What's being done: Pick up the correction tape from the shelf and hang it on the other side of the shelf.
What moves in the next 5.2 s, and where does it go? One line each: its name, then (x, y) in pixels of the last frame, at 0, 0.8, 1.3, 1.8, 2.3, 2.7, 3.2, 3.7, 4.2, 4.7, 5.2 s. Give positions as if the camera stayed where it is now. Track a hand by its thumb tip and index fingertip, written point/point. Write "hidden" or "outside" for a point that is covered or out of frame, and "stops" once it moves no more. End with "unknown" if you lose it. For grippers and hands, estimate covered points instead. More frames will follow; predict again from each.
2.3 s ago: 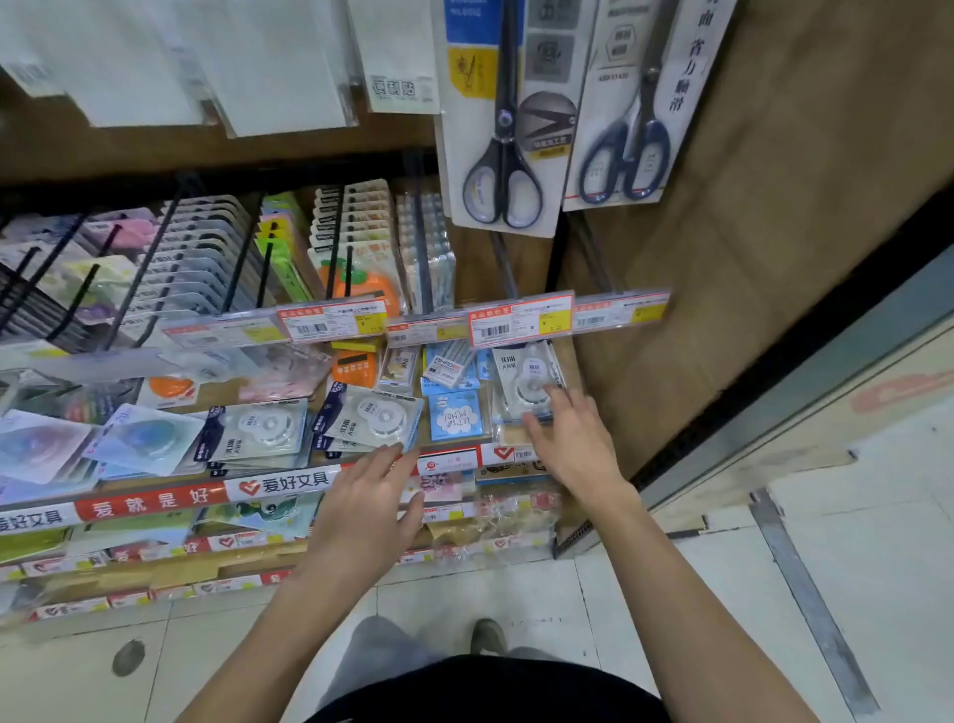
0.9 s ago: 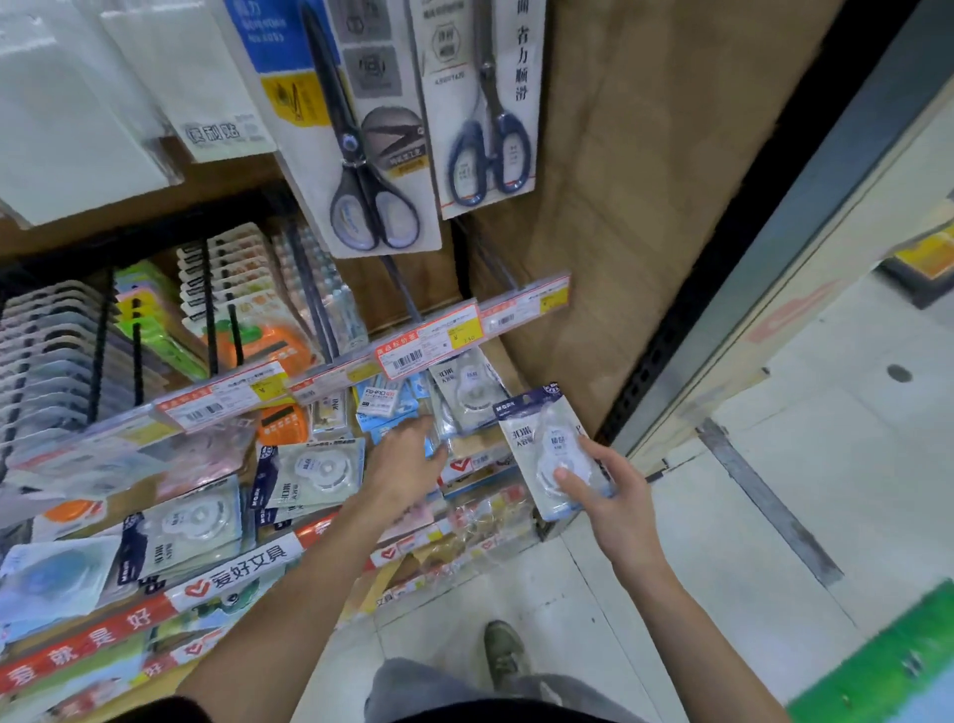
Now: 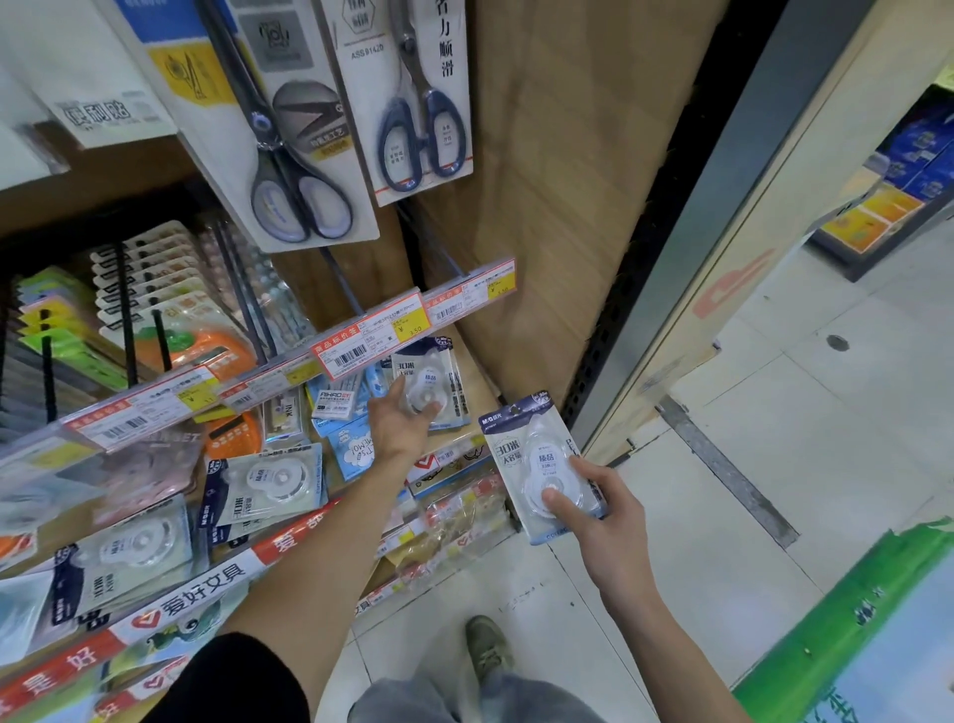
white correction tape pack with navy header: (543, 467) (481, 461) (368, 509) outside outside hidden hidden hidden hidden hidden hidden
white correction tape pack with navy header: (429, 385) (381, 434) (259, 556) outside hidden hidden hidden hidden hidden hidden hidden
left hand: (440, 400)/(402, 378) (391, 446)/(366, 429) (273, 569)/(242, 542) outside unknown
right hand: (546, 491)/(562, 466) (484, 483)/(501, 467) (379, 529)/(402, 514) outside outside unknown

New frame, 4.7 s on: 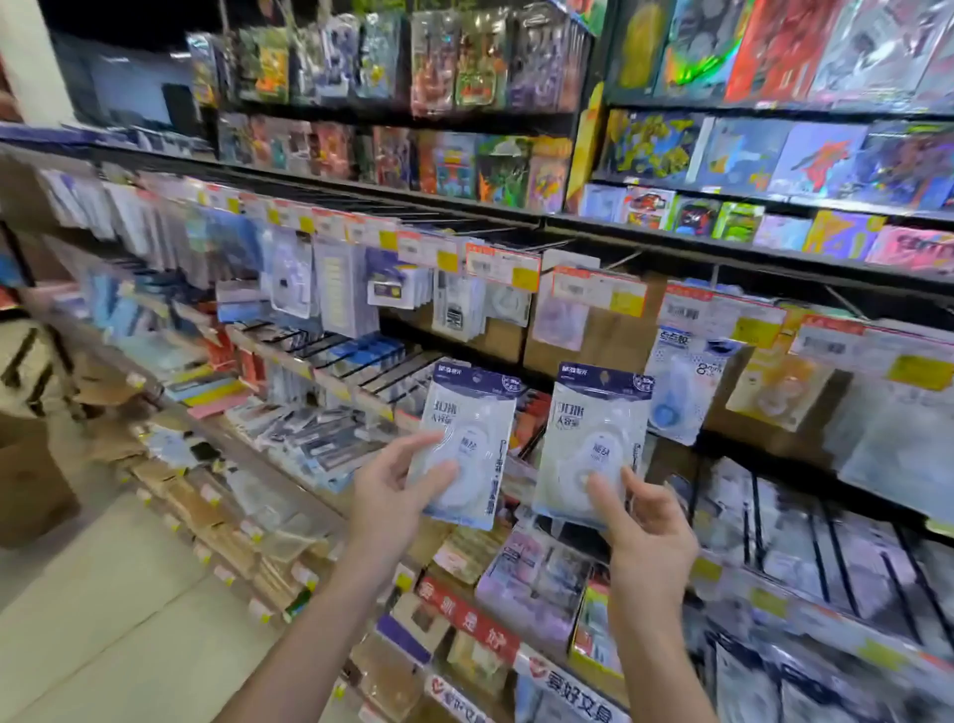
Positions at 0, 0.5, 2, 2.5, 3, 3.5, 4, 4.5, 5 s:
white correction tape pack with navy header: (593, 447) (585, 362) (530, 298) (538, 304) (545, 301) (542, 313) (554, 311) (556, 307) (581, 306)
white correction tape pack with navy header: (464, 444) (485, 389) (497, 371) (497, 369) (503, 371) (504, 373) (497, 367) (503, 363) (515, 350)
left hand: (455, 462)/(448, 434) (476, 404)/(472, 383) (488, 387)/(487, 365) (488, 386)/(486, 362) (495, 388)/(494, 365) (496, 388)/(494, 365) (491, 384)/(489, 361) (495, 382)/(491, 359) (507, 364)/(505, 346)
right hand: (596, 478)/(612, 479) (588, 421)/(602, 427) (569, 373)/(579, 382) (576, 374)/(588, 381) (585, 371)/(595, 381) (576, 386)/(588, 394) (578, 376)/(598, 373) (577, 361)/(602, 359) (599, 351)/(623, 347)

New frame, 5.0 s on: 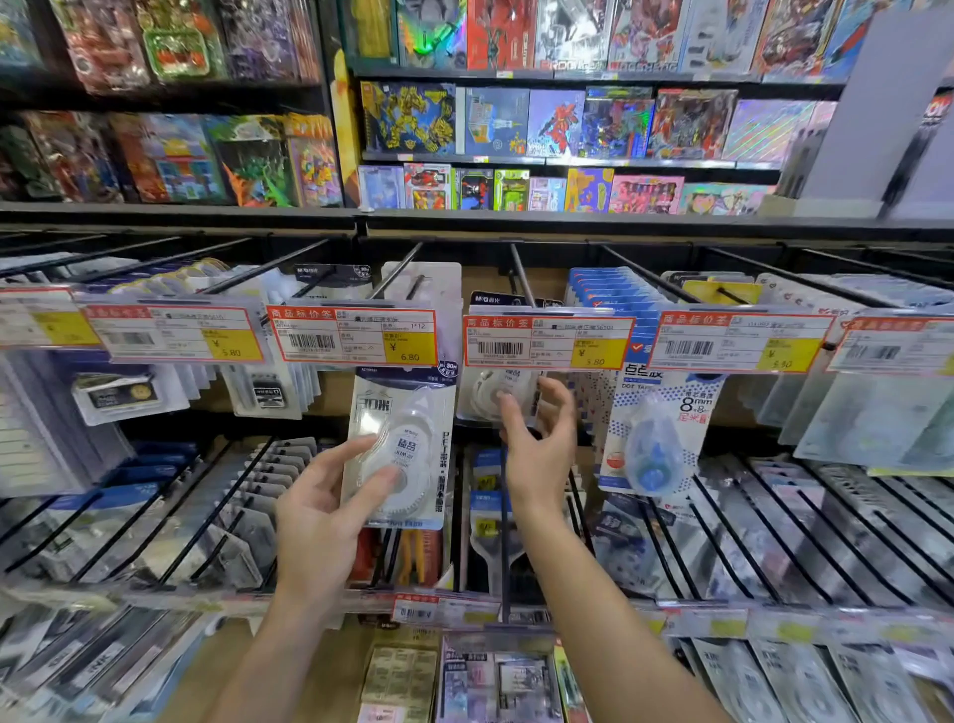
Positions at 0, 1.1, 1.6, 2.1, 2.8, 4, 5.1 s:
white correction tape pack with navy header: (502, 365) (524, 324) (524, 324) (524, 324) (524, 324) hidden hidden
white correction tape pack with navy header: (400, 444) (413, 455) (509, 513) (549, 520) (581, 480) (585, 489) (544, 431)
left hand: (396, 473)/(380, 441) (400, 472)/(386, 439) (475, 532)/(453, 487) (496, 525)/(470, 478) (521, 459)/(500, 420) (530, 479)/(502, 431) (509, 463)/(474, 434)
right hand: (506, 394)/(532, 378) (516, 412)/(538, 393) (541, 536)/(561, 526) (537, 578)/(545, 554) (536, 580)/(544, 610) (541, 576)/(547, 604) (543, 575)/(550, 607)

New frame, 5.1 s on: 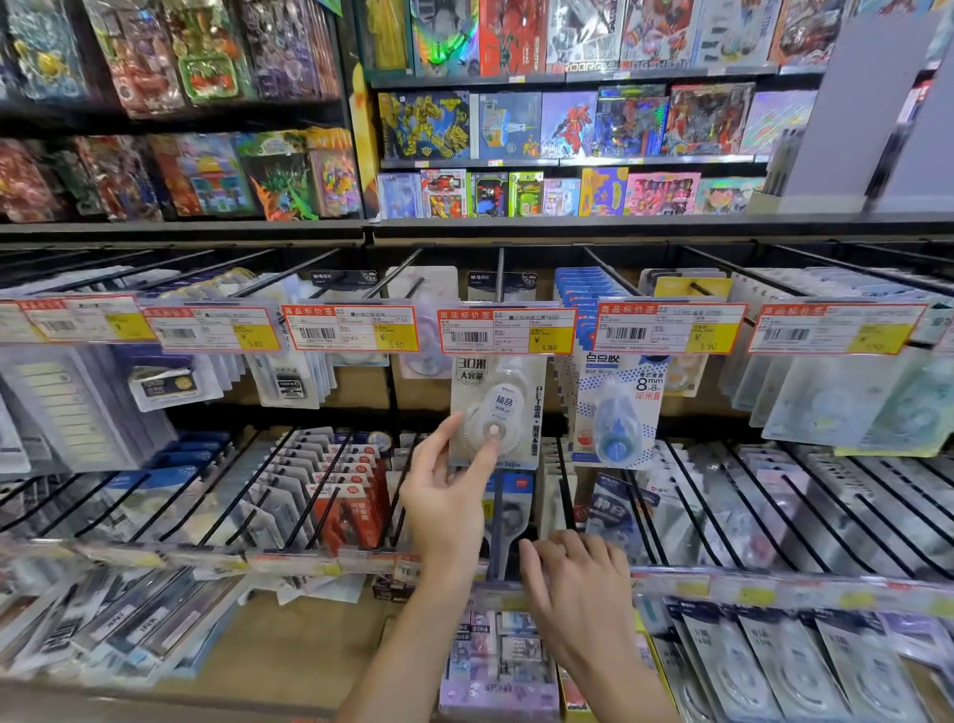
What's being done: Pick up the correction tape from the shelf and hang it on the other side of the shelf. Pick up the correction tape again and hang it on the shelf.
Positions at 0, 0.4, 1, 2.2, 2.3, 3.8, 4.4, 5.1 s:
white correction tape pack with navy header: (498, 400) (495, 381) (500, 338) (484, 352) (484, 352) hidden hidden hidden
left hand: (492, 439)/(462, 414) (490, 417)/(463, 392) (498, 376)/(471, 360) (514, 603)/(528, 527) (571, 667)/(584, 586) unknown
right hand: (527, 541)/(536, 571) (527, 543)/(539, 573) (527, 541)/(538, 571) (587, 656)/(596, 590) (632, 715)/(644, 640) unknown

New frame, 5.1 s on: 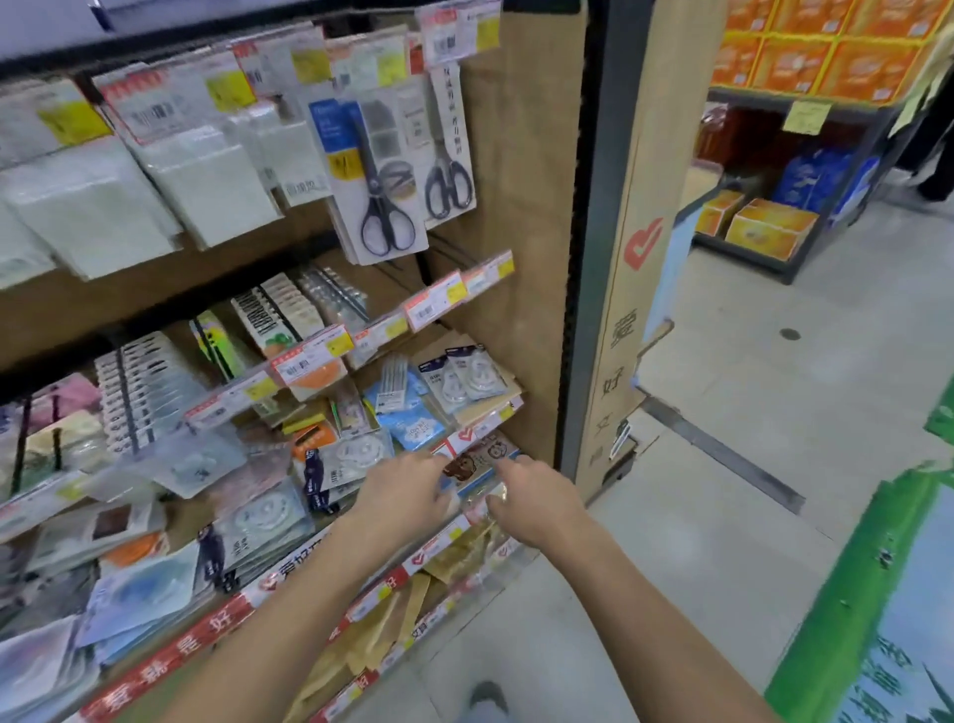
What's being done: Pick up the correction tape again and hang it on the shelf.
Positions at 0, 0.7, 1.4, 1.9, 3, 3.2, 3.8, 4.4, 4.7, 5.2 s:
white correction tape pack with navy header: (477, 371) (477, 371) (477, 371) (481, 386) (511, 405) (520, 410) (518, 421) (556, 469) (525, 518) (309, 690)
white correction tape pack with navy header: (444, 385) (444, 385) (444, 385) (444, 385) (451, 386) (451, 387) (447, 405) (483, 487) (456, 559) outside
left hand: (443, 484)/(443, 471) (461, 394)/(454, 383) (452, 400)/(443, 389) (452, 392)/(442, 382) (464, 384)/(436, 385) (466, 385)/(442, 392) (458, 408)/(441, 393) (501, 495)/(477, 481) (485, 570)/(451, 564) outside
right hand: (491, 491)/(501, 475) (482, 373)/(494, 368) (481, 369)/(487, 360) (487, 384)/(499, 370) (514, 399)/(525, 390) (522, 405)/(534, 392) (525, 417)/(534, 404) (574, 478)/(582, 463) (551, 532)/(558, 518) (341, 720)/(354, 679)

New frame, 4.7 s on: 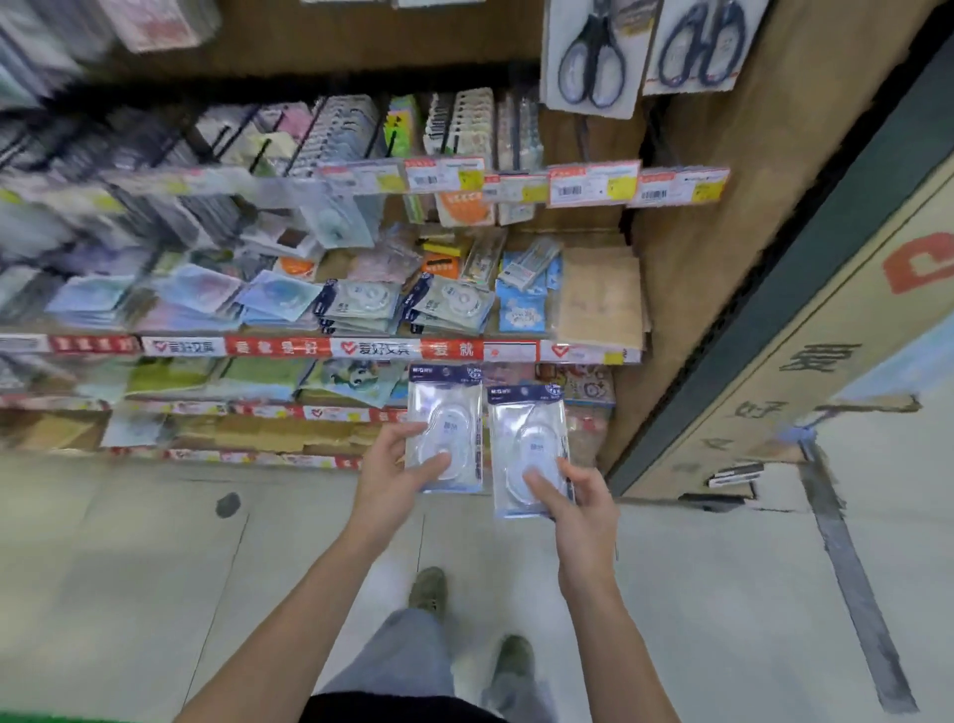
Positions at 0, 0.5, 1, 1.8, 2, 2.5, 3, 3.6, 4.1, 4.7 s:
white correction tape pack with navy header: (529, 449) (270, 423) outside outside outside outside outside outside outside outside
white correction tape pack with navy header: (444, 429) (140, 468) outside outside outside outside outside outside outside outside
left hand: (448, 453)/(429, 427) (178, 495)/(143, 480) outside outside outside outside outside outside outside outside
right hand: (528, 475)/(549, 471) (273, 451)/(300, 437) outside outside outside outside outside outside outside outside

